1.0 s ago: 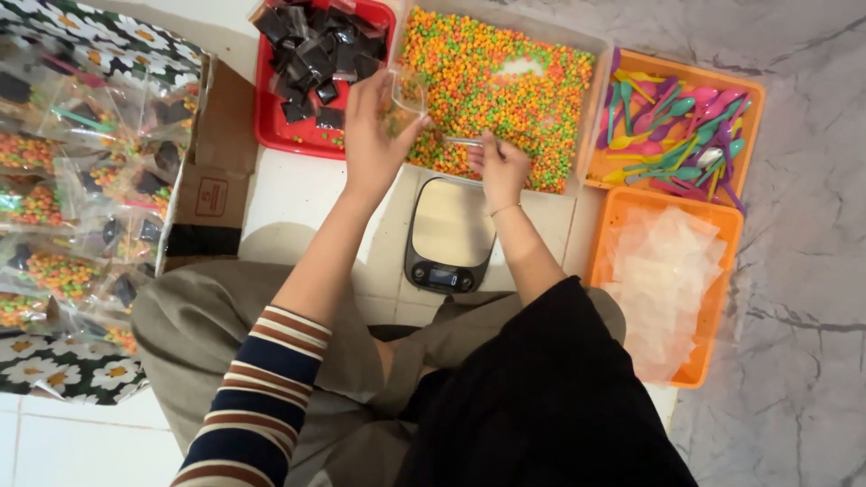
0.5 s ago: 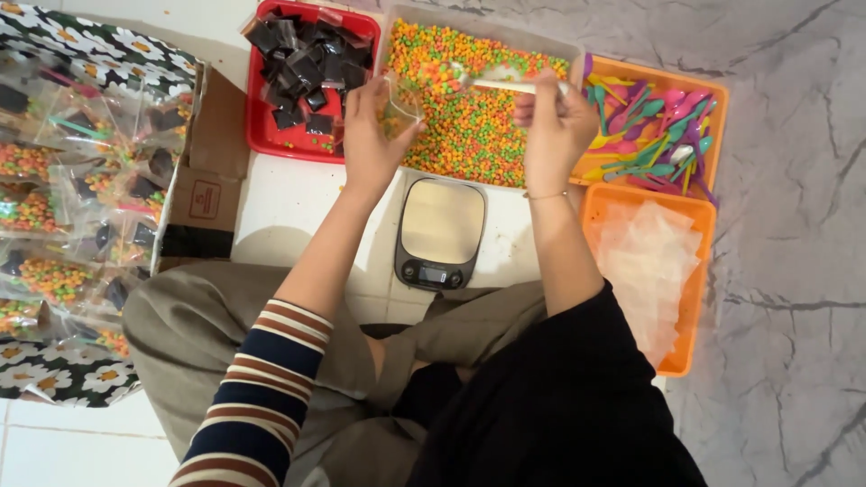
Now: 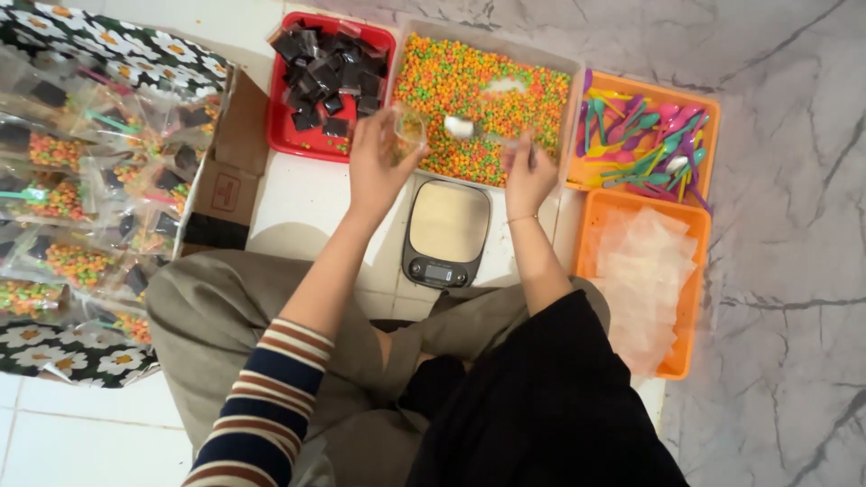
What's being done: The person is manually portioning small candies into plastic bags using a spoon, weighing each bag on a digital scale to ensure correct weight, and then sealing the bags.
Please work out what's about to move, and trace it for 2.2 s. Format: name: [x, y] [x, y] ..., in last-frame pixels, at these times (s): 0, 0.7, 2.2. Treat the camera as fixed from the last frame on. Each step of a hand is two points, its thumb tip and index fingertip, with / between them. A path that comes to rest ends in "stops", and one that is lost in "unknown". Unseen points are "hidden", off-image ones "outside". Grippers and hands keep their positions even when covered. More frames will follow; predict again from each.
small clear plastic candy bag: [407, 134] [419, 241] [453, 256]
metal spoon: [487, 135] [457, 194] [457, 194]
left hand: [427, 152]/[390, 110] [433, 266]/[409, 212] [349, 284]/[305, 240]
right hand: [520, 135]/[506, 151] [455, 237]/[437, 223] [537, 212]/[553, 207]

